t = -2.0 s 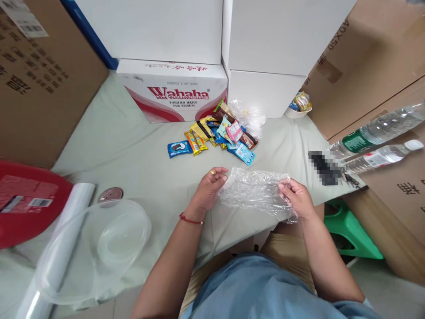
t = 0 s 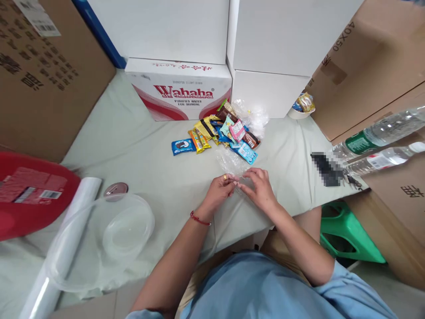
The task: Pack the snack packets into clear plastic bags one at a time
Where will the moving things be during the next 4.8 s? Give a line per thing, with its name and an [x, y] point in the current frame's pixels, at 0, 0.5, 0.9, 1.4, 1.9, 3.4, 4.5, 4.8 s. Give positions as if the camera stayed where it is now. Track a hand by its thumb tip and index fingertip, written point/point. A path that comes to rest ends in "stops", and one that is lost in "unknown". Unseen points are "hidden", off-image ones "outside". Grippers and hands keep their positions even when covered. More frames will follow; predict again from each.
clear plastic film sheet: [234, 168] [242, 182] [236, 196] [239, 194] [246, 192] stops
left hand: [239, 182]/[238, 181] [221, 173]/[220, 175] [201, 187]/[202, 188] [214, 200]/[222, 191] [218, 201]/[214, 181] [217, 221]/[215, 230] [207, 209]/[208, 216] [213, 205]/[210, 208]
right hand: [241, 182]/[244, 178] [266, 175]/[267, 178] [266, 182]/[267, 187] [246, 173]/[248, 174] [268, 160]/[267, 160] [230, 208]/[224, 194] stops

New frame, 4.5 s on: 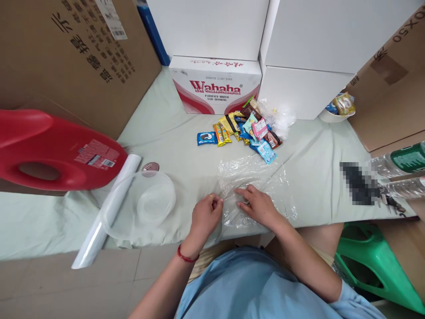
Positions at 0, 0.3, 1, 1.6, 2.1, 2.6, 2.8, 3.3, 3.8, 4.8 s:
clear plastic film sheet: [257, 188] [257, 187] [261, 187] [250, 190] [248, 198] stops
pink snack packet: [260, 128] [260, 128] [260, 128] [260, 128] [260, 128] [261, 133] [261, 135] [249, 185] [265, 190] [241, 192]
left hand: [220, 199]/[220, 206] [225, 196]/[223, 198] [252, 184]/[255, 179] [232, 188]/[229, 188] [232, 202]/[228, 193] [233, 209]/[233, 188] [233, 208]/[233, 189] [229, 210]/[229, 193] [218, 210]/[227, 187] [219, 206]/[224, 193]
right hand: [239, 203]/[235, 190] [240, 203]/[235, 190] [245, 203]/[241, 193] [256, 217]/[234, 209] [264, 143]/[267, 143] unknown

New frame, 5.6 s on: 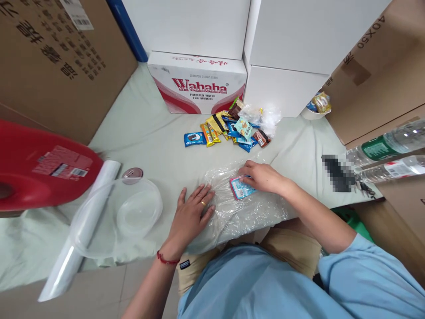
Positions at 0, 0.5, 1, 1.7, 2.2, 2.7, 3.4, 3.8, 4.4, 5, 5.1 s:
clear plastic film sheet: [242, 202] [242, 202] [242, 202] [242, 202] [243, 189] [237, 180] [241, 185] [234, 188] [247, 184] [244, 185] [237, 184]
pink snack packet: [234, 191] [234, 191] [238, 193] [248, 197] [248, 197] [248, 197] [248, 195] [232, 191] hidden hidden hidden
light blue snack packet: [242, 187] [241, 187] [246, 188] [248, 190] [248, 190] [248, 190] [250, 192] [241, 187] [243, 184] [244, 185] [237, 185]
left hand: [212, 206]/[215, 192] [212, 205]/[214, 188] [212, 205]/[214, 188] [205, 216]/[214, 199] [211, 219]/[213, 222] [202, 179]/[197, 179] [233, 194]/[241, 184] [197, 183]/[201, 177] [248, 191]/[251, 190] [246, 201]/[251, 191] [245, 202]/[250, 193]
right hand: [242, 181]/[239, 176] [249, 192]/[240, 179] [252, 198]/[243, 181] [270, 208]/[263, 198] [280, 211]/[272, 212] [269, 172]/[265, 168] [242, 182]/[232, 178] [249, 197]/[233, 193] [253, 199]/[242, 199] [255, 177]/[256, 179] [244, 179]/[243, 179]

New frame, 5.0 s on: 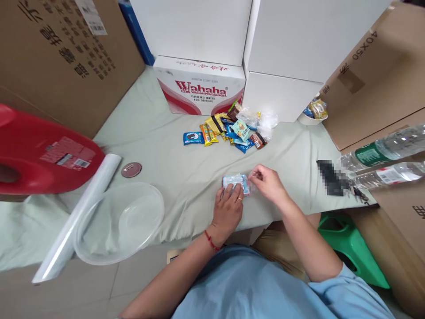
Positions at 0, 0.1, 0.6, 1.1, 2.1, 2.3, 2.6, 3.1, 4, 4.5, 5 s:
clear plastic film sheet: [237, 183] [231, 182] [233, 181] [261, 173] [278, 128] stops
pink snack packet: hidden hidden hidden [261, 173] [278, 128] stops
clear plastic bowl: [120, 223] [120, 223] [120, 223] [161, 206] [235, 198] [252, 196] [293, 154] [290, 145] [285, 125] stops
clear plastic film sheet: [249, 116] [249, 116] [249, 116] [249, 116] [249, 116] [249, 116] [249, 116] [249, 116] [265, 166] [237, 170] [244, 172]
left hand: [238, 200]/[245, 190] [238, 201]/[243, 193] [154, 270]/[150, 259] [163, 239]/[184, 226] [191, 211]/[194, 201] [195, 210]/[195, 195] [196, 211]/[196, 196] [195, 211]/[195, 198] [231, 168]/[233, 171] [237, 170]/[233, 175] [234, 171]/[228, 171]
right hand: [248, 177]/[250, 178] [237, 178]/[237, 179] [223, 194]/[226, 185] [270, 175]/[268, 172] [253, 178]/[251, 169] [272, 189]/[272, 196] [308, 167]/[308, 168] unknown

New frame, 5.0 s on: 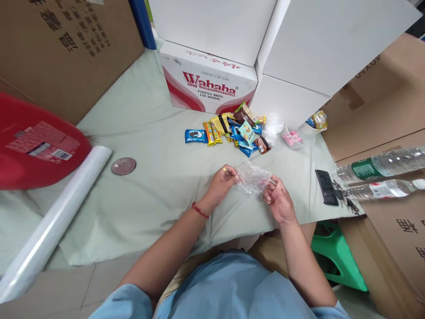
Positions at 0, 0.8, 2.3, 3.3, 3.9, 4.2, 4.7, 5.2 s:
clear plastic film sheet: [252, 179] [260, 173] [251, 174] [247, 187] [239, 173] [246, 175] [249, 185] [239, 173]
left hand: [241, 177]/[234, 176] [245, 183]/[245, 179] [228, 163]/[229, 159] [234, 171]/[233, 173] [214, 156]/[208, 165] [217, 160]/[212, 166] [224, 164]/[219, 167] [220, 159]/[223, 166]
right hand: [272, 185]/[267, 180] [269, 180]/[271, 182] [261, 188]/[260, 189] [274, 175]/[268, 172] [269, 188]/[269, 188] [275, 192]/[274, 191] [285, 186]/[285, 183] [232, 181]/[232, 182]

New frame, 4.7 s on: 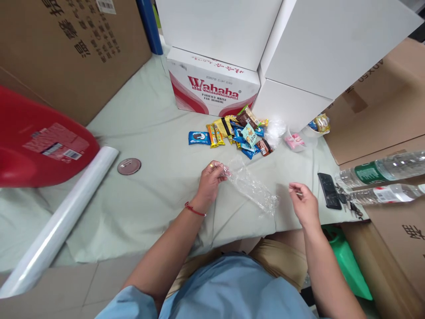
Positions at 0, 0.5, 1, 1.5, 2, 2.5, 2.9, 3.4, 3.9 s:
clear plastic film sheet: [251, 187] [241, 175] [242, 187] [245, 181] [244, 186] [238, 207] [239, 212] [234, 206] [238, 197]
left hand: [226, 165]/[221, 168] [222, 160]/[225, 167] [239, 175]/[234, 176] [229, 165]/[223, 168] [235, 181]/[230, 184] [214, 188]/[207, 189] [217, 187]/[214, 191] [203, 188]/[203, 187] [214, 187]/[210, 177]
right hand: [287, 188]/[287, 185] [234, 182]/[234, 184] [239, 178]/[239, 179] [264, 176]/[265, 179] [265, 182]/[267, 185] [275, 183]/[279, 186] [269, 183]/[272, 185] [265, 184]/[268, 185] [279, 176]/[280, 178]

